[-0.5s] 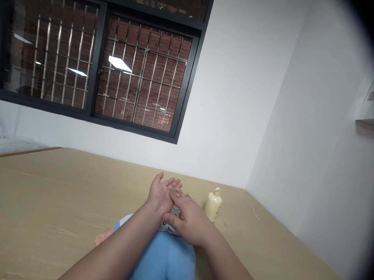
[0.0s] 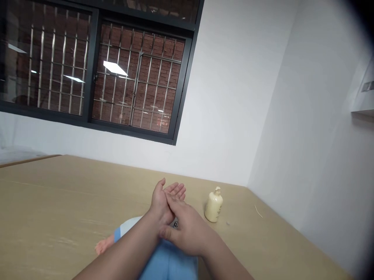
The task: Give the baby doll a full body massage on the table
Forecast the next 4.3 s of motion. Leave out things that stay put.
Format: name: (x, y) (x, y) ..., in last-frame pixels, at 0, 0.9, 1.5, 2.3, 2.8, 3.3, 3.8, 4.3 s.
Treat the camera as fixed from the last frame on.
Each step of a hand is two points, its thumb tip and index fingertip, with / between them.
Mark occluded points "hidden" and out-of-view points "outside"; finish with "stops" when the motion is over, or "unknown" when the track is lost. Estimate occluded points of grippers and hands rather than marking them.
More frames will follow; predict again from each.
left hand: (167, 179)/(178, 182) (161, 176)/(171, 179) (171, 183)/(182, 188) (169, 181)/(180, 185) (159, 176)/(170, 180) (169, 182)/(179, 187) (161, 178)/(172, 181) (164, 180)/(174, 183)
right hand: (158, 233)/(167, 192) (162, 226)/(166, 192) (164, 223)/(170, 189) (162, 228)/(167, 191) (161, 230)/(165, 192) (166, 222)/(168, 191) (154, 242)/(161, 193) (165, 221)/(169, 192)

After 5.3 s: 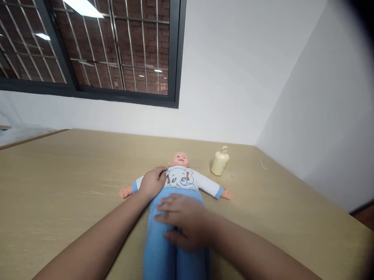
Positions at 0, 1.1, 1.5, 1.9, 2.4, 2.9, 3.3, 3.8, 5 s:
baby doll in white top and blue pants: (178, 201) (176, 209) (170, 208) (164, 211) (171, 208) (179, 211) (179, 209) (174, 210) (183, 209)
left hand: (166, 174)/(170, 171) (187, 200)/(192, 180) (172, 175)/(174, 182) (171, 175)/(175, 177) (171, 175)/(175, 173) (187, 200)/(192, 182) (172, 174)/(176, 175) (172, 174)/(176, 177) (187, 195)/(190, 180)
right hand: (166, 240)/(153, 222) (189, 180)/(187, 175) (188, 184)/(186, 178) (167, 243)/(158, 207) (188, 181)/(185, 174) (193, 176)/(194, 182) (193, 176)/(190, 176) (168, 245)/(158, 223) (193, 175)/(191, 179)

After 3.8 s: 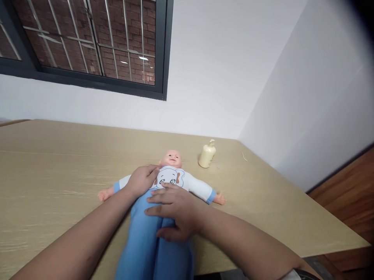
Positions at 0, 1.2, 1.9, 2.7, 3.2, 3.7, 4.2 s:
baby doll in white top and blue pants: (162, 202) (170, 202) (166, 199) (168, 196) (166, 183) (161, 174) (163, 170)
left hand: (160, 168)/(164, 171) (176, 188)/(179, 173) (160, 169)/(162, 170) (150, 190)/(161, 170) (137, 178)/(131, 173) (127, 166)/(127, 167) (128, 165)/(129, 164)
right hand: (156, 238)/(146, 218) (182, 168)/(179, 173) (162, 214)/(154, 204) (185, 188)/(177, 171) (193, 180)/(198, 176) (193, 170)/(195, 165) (194, 167)/(195, 166)

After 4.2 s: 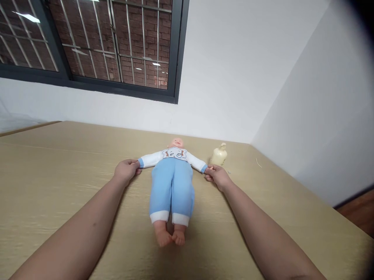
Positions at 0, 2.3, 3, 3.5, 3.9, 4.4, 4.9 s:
right hand: (205, 169)/(205, 169) (211, 174)/(211, 171) (211, 175)/(209, 171) (209, 169)/(211, 171) (210, 173)/(210, 170) (210, 168)/(213, 172) (208, 175)/(209, 171)

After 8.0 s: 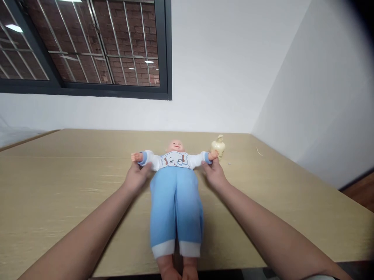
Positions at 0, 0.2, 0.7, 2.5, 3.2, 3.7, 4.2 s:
baby doll in white top and blue pants: (176, 180) (174, 181) (175, 182) (176, 188) stops
left hand: (153, 164)/(149, 157) (142, 160)/(143, 159) (143, 157)/(145, 157) (162, 173)/(157, 159) (135, 157)/(150, 159) (139, 159)/(146, 161) (151, 164)/(159, 158)
right hand: (203, 161)/(207, 153) (210, 157)/(208, 156) (209, 158)/(205, 155) (195, 173)/(199, 159) (211, 158)/(201, 156) (215, 155)/(205, 158) (207, 160)/(197, 157)

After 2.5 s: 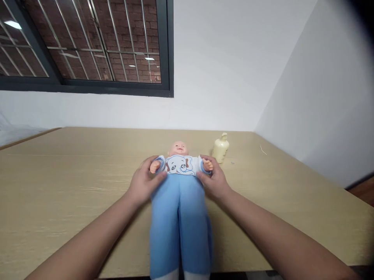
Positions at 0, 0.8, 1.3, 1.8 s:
left hand: (165, 172)/(159, 157) (137, 156)/(152, 157) (140, 157)/(148, 160) (153, 162)/(161, 157)
right hand: (199, 172)/(202, 157) (215, 157)/(204, 154) (219, 154)/(208, 157) (210, 159)/(200, 155)

